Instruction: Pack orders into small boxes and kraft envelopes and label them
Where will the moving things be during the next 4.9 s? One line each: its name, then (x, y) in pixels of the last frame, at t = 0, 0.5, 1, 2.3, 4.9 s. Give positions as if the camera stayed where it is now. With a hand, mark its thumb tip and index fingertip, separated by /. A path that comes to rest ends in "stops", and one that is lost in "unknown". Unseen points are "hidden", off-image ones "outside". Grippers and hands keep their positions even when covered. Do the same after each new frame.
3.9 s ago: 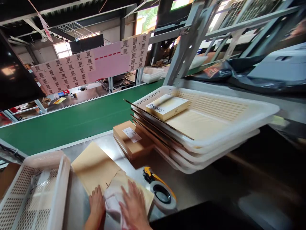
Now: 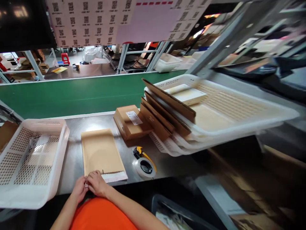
kraft padded envelope: (102, 155) (101, 156) (100, 157) (95, 151) (94, 149)
right hand: (88, 186)/(86, 183) (126, 187)/(125, 193) (153, 203)/(148, 191) (119, 164)/(120, 161) (96, 169)/(95, 164)

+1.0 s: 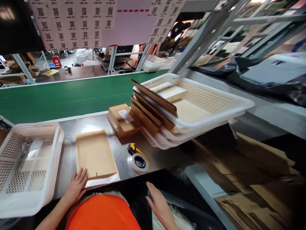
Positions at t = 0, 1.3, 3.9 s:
kraft padded envelope: (96, 157) (91, 152) (88, 150)
left hand: (82, 189)/(89, 175) (80, 173)/(80, 176) (91, 168)/(90, 166)
right hand: (149, 196)/(143, 185) (115, 163)/(116, 159) (91, 169)/(90, 164)

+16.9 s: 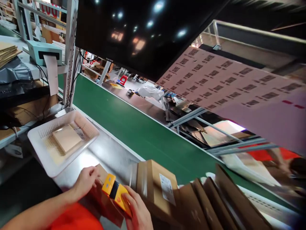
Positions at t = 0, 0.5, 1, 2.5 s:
yellow tape dispenser: (118, 195) (120, 196) (121, 197) (127, 220)
left hand: (99, 169)/(101, 175) (100, 163)/(96, 169) (85, 153)/(83, 159) unknown
right hand: (127, 208)/(121, 195) (125, 217)/(115, 190) (122, 210)/(113, 190) (118, 208)/(110, 194)

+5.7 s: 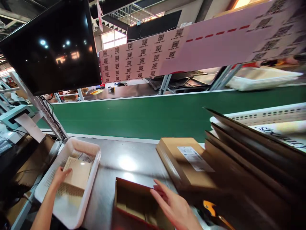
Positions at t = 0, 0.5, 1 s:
small brown cardboard box: (140, 206) outside (150, 217)
beige product box: (76, 172) (122, 200) (146, 214)
left hand: (71, 166)/(67, 171) (103, 205)/(100, 190) (122, 193)/(126, 197)
right hand: (154, 189)/(153, 180) (138, 216)/(134, 176) outside/(140, 201)

